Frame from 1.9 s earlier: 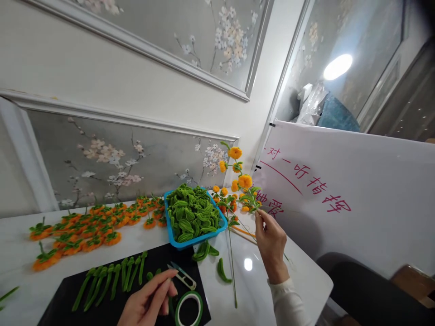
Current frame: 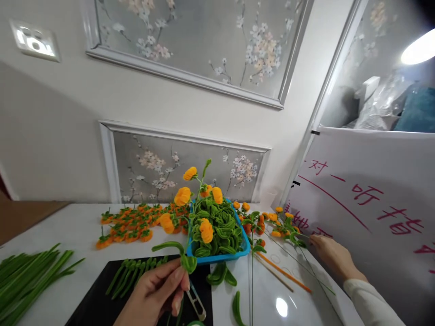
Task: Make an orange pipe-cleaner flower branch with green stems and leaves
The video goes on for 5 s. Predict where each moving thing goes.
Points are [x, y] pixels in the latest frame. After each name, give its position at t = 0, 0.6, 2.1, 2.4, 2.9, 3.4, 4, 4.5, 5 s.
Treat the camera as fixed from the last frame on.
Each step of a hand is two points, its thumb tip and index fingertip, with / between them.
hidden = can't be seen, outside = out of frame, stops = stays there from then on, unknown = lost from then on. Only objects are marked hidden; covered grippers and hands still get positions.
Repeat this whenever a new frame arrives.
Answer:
orange pipe-cleaner flower branch with green leaves: [192, 222] [173, 240] [148, 248] [93, 320] hidden [106, 259] [67, 296] outside outside
left hand: [190, 267]/[190, 285] [143, 313]/outside [162, 315]/[152, 320] outside unknown
right hand: [315, 242]/[310, 245] [302, 265]/[300, 272] outside/[223, 316] unknown

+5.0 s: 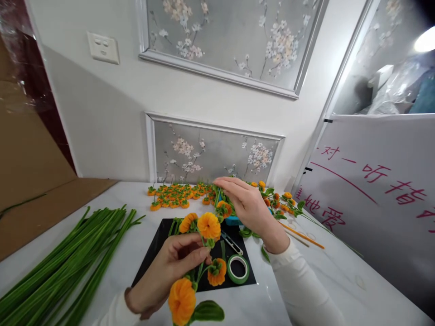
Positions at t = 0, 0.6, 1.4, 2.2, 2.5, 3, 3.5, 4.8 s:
orange pipe-cleaner flower branch with green leaves: [201, 263] [196, 261] [193, 254] [191, 254] [197, 255] [203, 257] [201, 255] [200, 254]
left hand: [211, 249]/[211, 262] [195, 258]/[201, 261] [190, 254]/[195, 262] [191, 253]/[194, 259] [201, 249]/[202, 259] [207, 250]/[204, 272] [204, 248]/[200, 270] [204, 248]/[203, 261]
right hand: [230, 191]/[212, 184] [216, 205]/[213, 185] [210, 211]/[206, 197] [214, 208]/[208, 196] [225, 199]/[212, 189] [224, 205]/[214, 205] [226, 205]/[219, 210] [222, 200]/[213, 189]

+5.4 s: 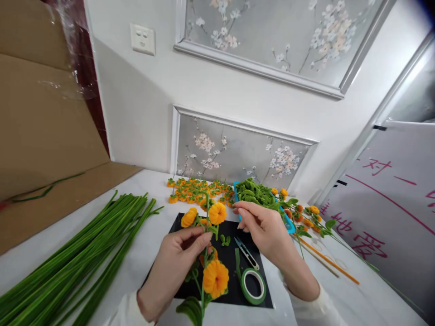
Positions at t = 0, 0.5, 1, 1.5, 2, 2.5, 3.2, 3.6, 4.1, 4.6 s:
orange pipe-cleaner flower branch with green leaves: [207, 254] [204, 260] [200, 256] [211, 265] [216, 267] [212, 262] [210, 271] [212, 266] stops
left hand: [216, 234]/[214, 245] [211, 236]/[212, 236] [203, 234]/[206, 232] [215, 249]/[219, 247] [220, 253]/[223, 254] [215, 246]/[219, 245] [219, 251]/[219, 259] [221, 250]/[222, 255] stops
right hand: [242, 210]/[233, 208] [239, 219]/[229, 220] [240, 217]/[230, 220] [233, 218]/[220, 210] [233, 222]/[227, 223] [244, 215]/[233, 215] [234, 227]/[220, 234] [234, 224]/[220, 223] [238, 224]/[222, 214] [236, 219]/[228, 223]

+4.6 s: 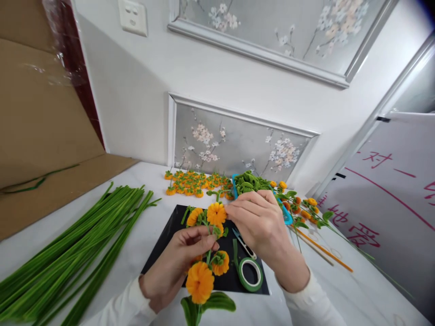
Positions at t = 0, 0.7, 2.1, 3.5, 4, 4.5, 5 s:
orange pipe-cleaner flower branch with green leaves: [207, 254] [204, 250] [200, 251] [198, 199] [210, 191] [206, 190] [197, 186]
left hand: [219, 238]/[216, 245] [214, 233]/[213, 238] [210, 233]/[197, 221] [179, 209]/[174, 208] [203, 226]/[205, 236] [204, 227]/[206, 233] [202, 221]/[202, 218]
right hand: [233, 210]/[224, 214] [226, 213]/[222, 203] [214, 227]/[208, 207] [197, 249]/[203, 260] [200, 234]/[201, 252] [196, 235]/[196, 248] [219, 214]/[217, 223]

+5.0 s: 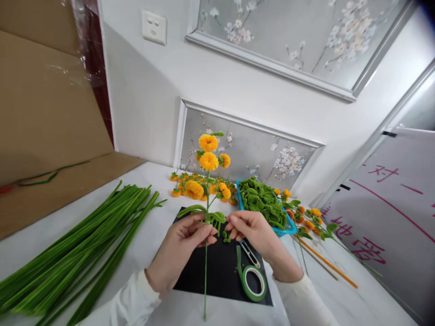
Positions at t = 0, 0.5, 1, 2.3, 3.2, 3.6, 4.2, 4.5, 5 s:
orange pipe-cleaner flower branch with green leaves: [208, 188] [214, 189] [222, 194] [227, 203] [222, 193] [218, 195] [218, 194] [220, 197] [223, 199]
left hand: [212, 224]/[211, 220] [219, 234]/[218, 237] [224, 238]/[221, 247] [222, 248]/[222, 231] [218, 234]/[217, 219] [221, 237]/[219, 249] [224, 240]/[224, 249] [225, 245]/[223, 253] [226, 247]/[224, 259]
right hand: [229, 217]/[225, 226] [244, 207]/[236, 208] [262, 199]/[254, 193] [243, 191]/[240, 187] [266, 181]/[263, 172] [256, 191]/[248, 184] [243, 205]/[240, 192] [235, 210]/[230, 199] [232, 215]/[226, 199]

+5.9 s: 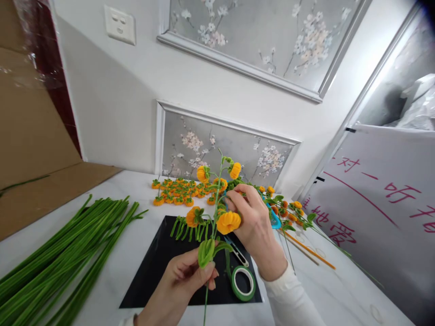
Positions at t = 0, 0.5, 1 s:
orange pipe-cleaner flower branch with green leaves: [216, 210] [215, 208] [205, 202]
left hand: [217, 263]/[216, 280] [215, 260]/[214, 272] [202, 249]/[203, 243]
right hand: [233, 203]/[223, 197] [234, 202]/[228, 188] [240, 201]/[231, 189]

